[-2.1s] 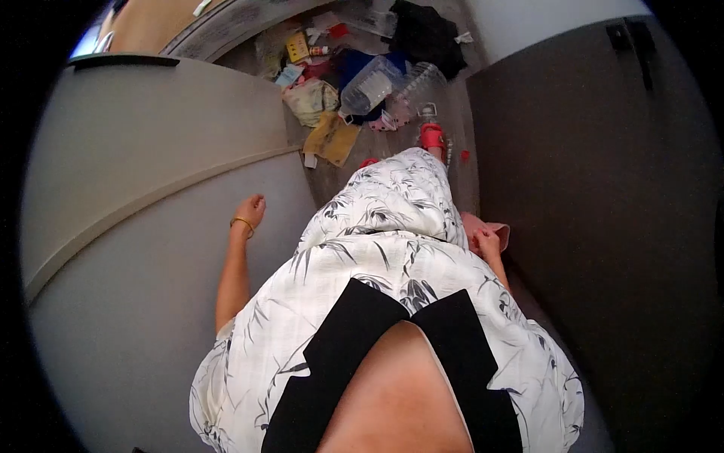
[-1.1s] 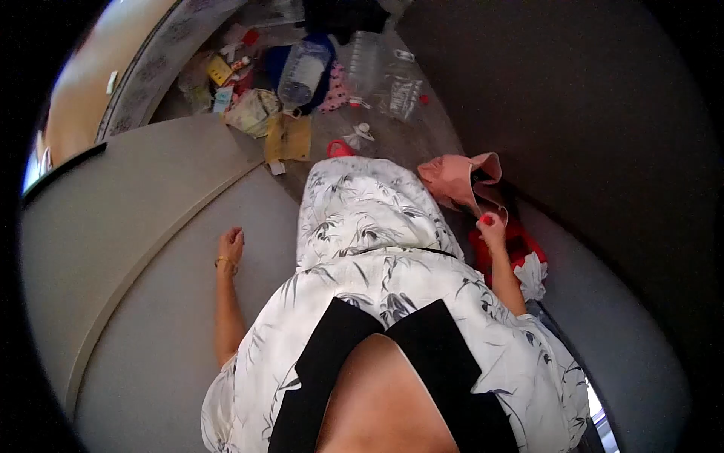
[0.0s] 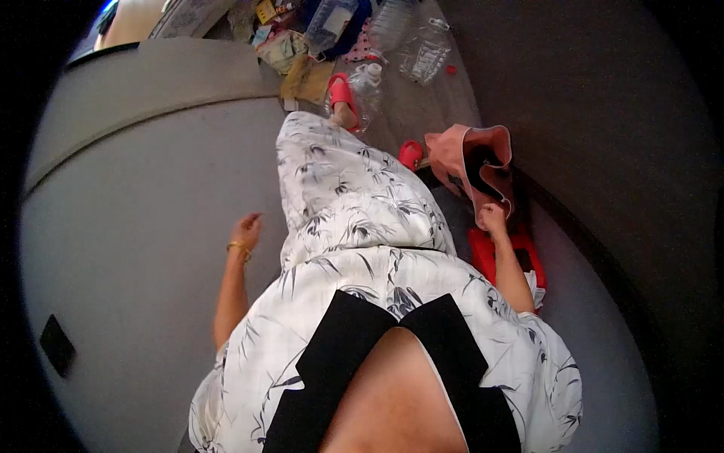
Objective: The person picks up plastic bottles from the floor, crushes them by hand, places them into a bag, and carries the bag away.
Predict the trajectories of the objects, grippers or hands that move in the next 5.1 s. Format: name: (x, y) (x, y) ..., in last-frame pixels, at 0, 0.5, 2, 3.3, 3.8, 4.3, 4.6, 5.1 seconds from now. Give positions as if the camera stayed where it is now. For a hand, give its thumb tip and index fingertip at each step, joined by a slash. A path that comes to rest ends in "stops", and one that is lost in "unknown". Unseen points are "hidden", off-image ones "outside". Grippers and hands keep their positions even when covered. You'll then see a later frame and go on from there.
pink fabric bag: (473, 168) (502, 172) (502, 172) (458, 148) (458, 140) (444, 155) (467, 136) (453, 148)
crushed clear bottle with white handle: (360, 97) (478, 117) (500, 184) (501, 162) (490, 150) (472, 172) (456, 169) hidden
left hand: (254, 219)/(254, 213) (177, 175)/(178, 166) (191, 145)/(187, 143) (433, 157)/(440, 144) (425, 156)/(441, 139) (405, 170)/(425, 160) (431, 168)/(452, 147) (380, 142)/(394, 129)
right hand: (481, 209)/(482, 204) (445, 112)/(456, 109) (476, 211)/(472, 205) (487, 222)/(486, 221) (492, 222)/(488, 219) (459, 202)/(452, 209) (434, 178)/(428, 181) (451, 178)/(453, 179)

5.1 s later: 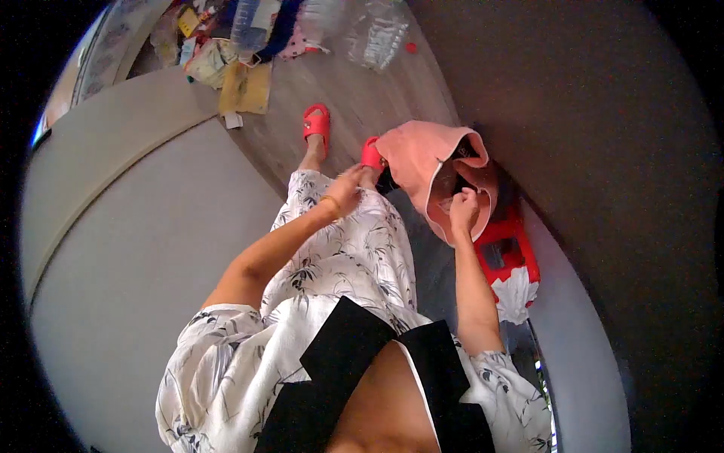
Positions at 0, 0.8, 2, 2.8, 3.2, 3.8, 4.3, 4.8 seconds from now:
pink fabric bag: (439, 176) (485, 209) (485, 209) (527, 206) (498, 194) (495, 211) (498, 196) (492, 187)
clear plastic bottle with white handle: (378, 36) (378, 36) outside (654, 309) (581, 265) (557, 216) (553, 201) (557, 238)
left hand: (356, 192)/(366, 169) (318, 219)/(306, 187) (275, 197)/(274, 175) (519, 245)/(542, 230) (493, 247)/(518, 248) (465, 231)/(476, 229) (484, 207)/(488, 196) (500, 182)/(500, 180)
right hand: (460, 194)/(464, 190) (447, 114)/(461, 109) (425, 84)/(452, 95) (591, 307)/(615, 312) (537, 282)/(555, 284) (506, 239)/(508, 231) (487, 194)/(510, 199) (509, 258)/(515, 255)

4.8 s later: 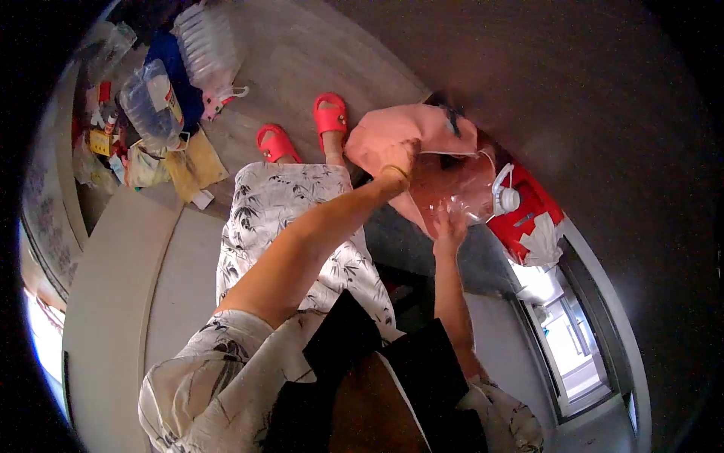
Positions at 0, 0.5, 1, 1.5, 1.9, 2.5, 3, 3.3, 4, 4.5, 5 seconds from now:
pink fabric bag: (409, 156) (411, 151) (396, 142) (390, 143) (381, 117) (402, 118) (372, 106) (326, 90) (361, 109) (379, 119) (379, 119)
clear plastic bottle with white handle: (458, 193) (445, 190) hidden hidden hidden hidden hidden hidden hidden hidden (411, 140)
ribbed clear plastic bottle: (208, 48) (208, 48) (208, 48) (208, 48) (208, 48) (208, 48) (208, 48) (208, 48) (204, 58) (212, 57) (136, 119)
red bottle cap: (229, 101) (229, 101) (229, 101) (229, 101) (229, 101) (229, 101) (229, 101) (229, 101) (225, 102) (248, 95) (233, 116)
left hand: (413, 152)/(413, 149) (422, 167)/(417, 164) (422, 189)/(427, 177) (434, 197)/(438, 192) (427, 172)/(433, 165) (401, 142)/(390, 124) (432, 147)/(437, 135) (391, 161)/(391, 158) (241, 96)/(225, 106) (247, 85)/(243, 90) (206, 115)/(244, 97)
right hand: (443, 209)/(452, 203) (420, 156)/(413, 152) (441, 186)/(438, 184) (445, 170)/(451, 166) (433, 120)/(441, 112) (415, 120)/(422, 111) (417, 134)/(424, 124) unknown

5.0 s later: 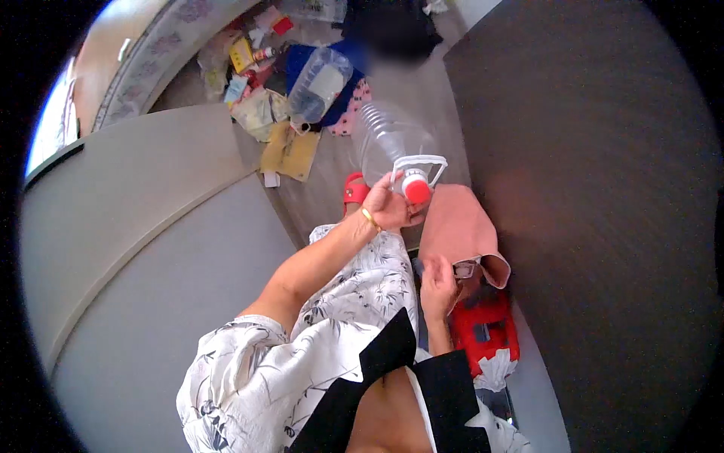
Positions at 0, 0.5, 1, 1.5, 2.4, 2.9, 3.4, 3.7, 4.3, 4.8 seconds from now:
ribbed clear plastic bottle: (394, 145) (229, 232) (189, 266) (144, 276) (238, 220) (269, 158) (306, 100) (317, 141) (316, 169) (343, 161)
red bottle cap: (417, 191) (409, 319) (389, 363) (375, 393) (431, 364) (459, 337) (483, 299) (466, 288) hidden hidden
left hand: (400, 171)/(425, 183) (385, 296)/(408, 273) (360, 340)/(387, 298) (350, 368)/(380, 335) (380, 317)/(434, 272) (398, 283)/(447, 241) (327, 194)/(345, 193) (309, 218)/(323, 222) (317, 243)/(323, 250) (320, 210)/(315, 208)
right hand: (429, 265)/(436, 252) (420, 289)/(420, 267) (385, 334)/(407, 300) (367, 347)/(402, 342) (412, 320)/(444, 317) (441, 306)/(463, 280) (478, 285)/(480, 285) (470, 268)/(469, 272) (467, 259)/(464, 256) (519, 275)/(524, 262)

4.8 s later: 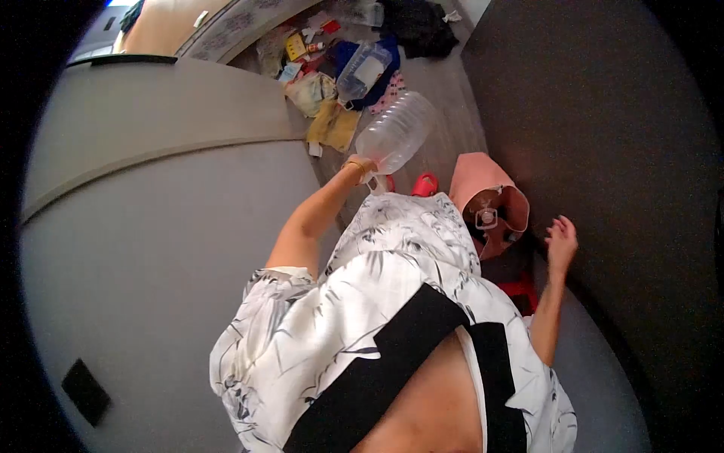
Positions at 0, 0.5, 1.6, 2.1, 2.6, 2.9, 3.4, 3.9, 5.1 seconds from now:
ribbed clear plastic bottle: (396, 134) (352, 156) stops
left hand: (378, 167)/(371, 168) (374, 160)/(363, 145) (321, 224)/(320, 229) (331, 218)/(334, 228) unknown
right hand: (558, 225)/(561, 215) (569, 241)/(577, 230) (572, 212)/(580, 206) (514, 218)/(524, 231) unknown

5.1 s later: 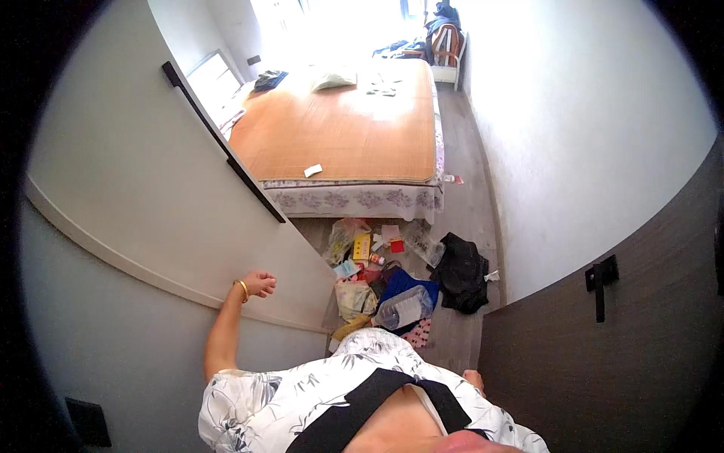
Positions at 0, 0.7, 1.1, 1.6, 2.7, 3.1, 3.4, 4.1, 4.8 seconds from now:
left hand: (274, 280)/(275, 282) (274, 286)/(276, 280) (278, 287)/(281, 283) (282, 297)/(284, 293) (292, 275)/(293, 272) (287, 282)/(288, 279) (285, 287)/(284, 284) (270, 305)/(270, 304) (270, 310)/(270, 308)
right hand: (462, 379)/(463, 379) (426, 371)/(428, 371) (425, 393)/(429, 395) (428, 372)/(432, 375) (431, 383)/(434, 386) (440, 385)/(444, 388) (434, 379)/(437, 383) (424, 375)/(430, 379) (430, 382)/(435, 387)

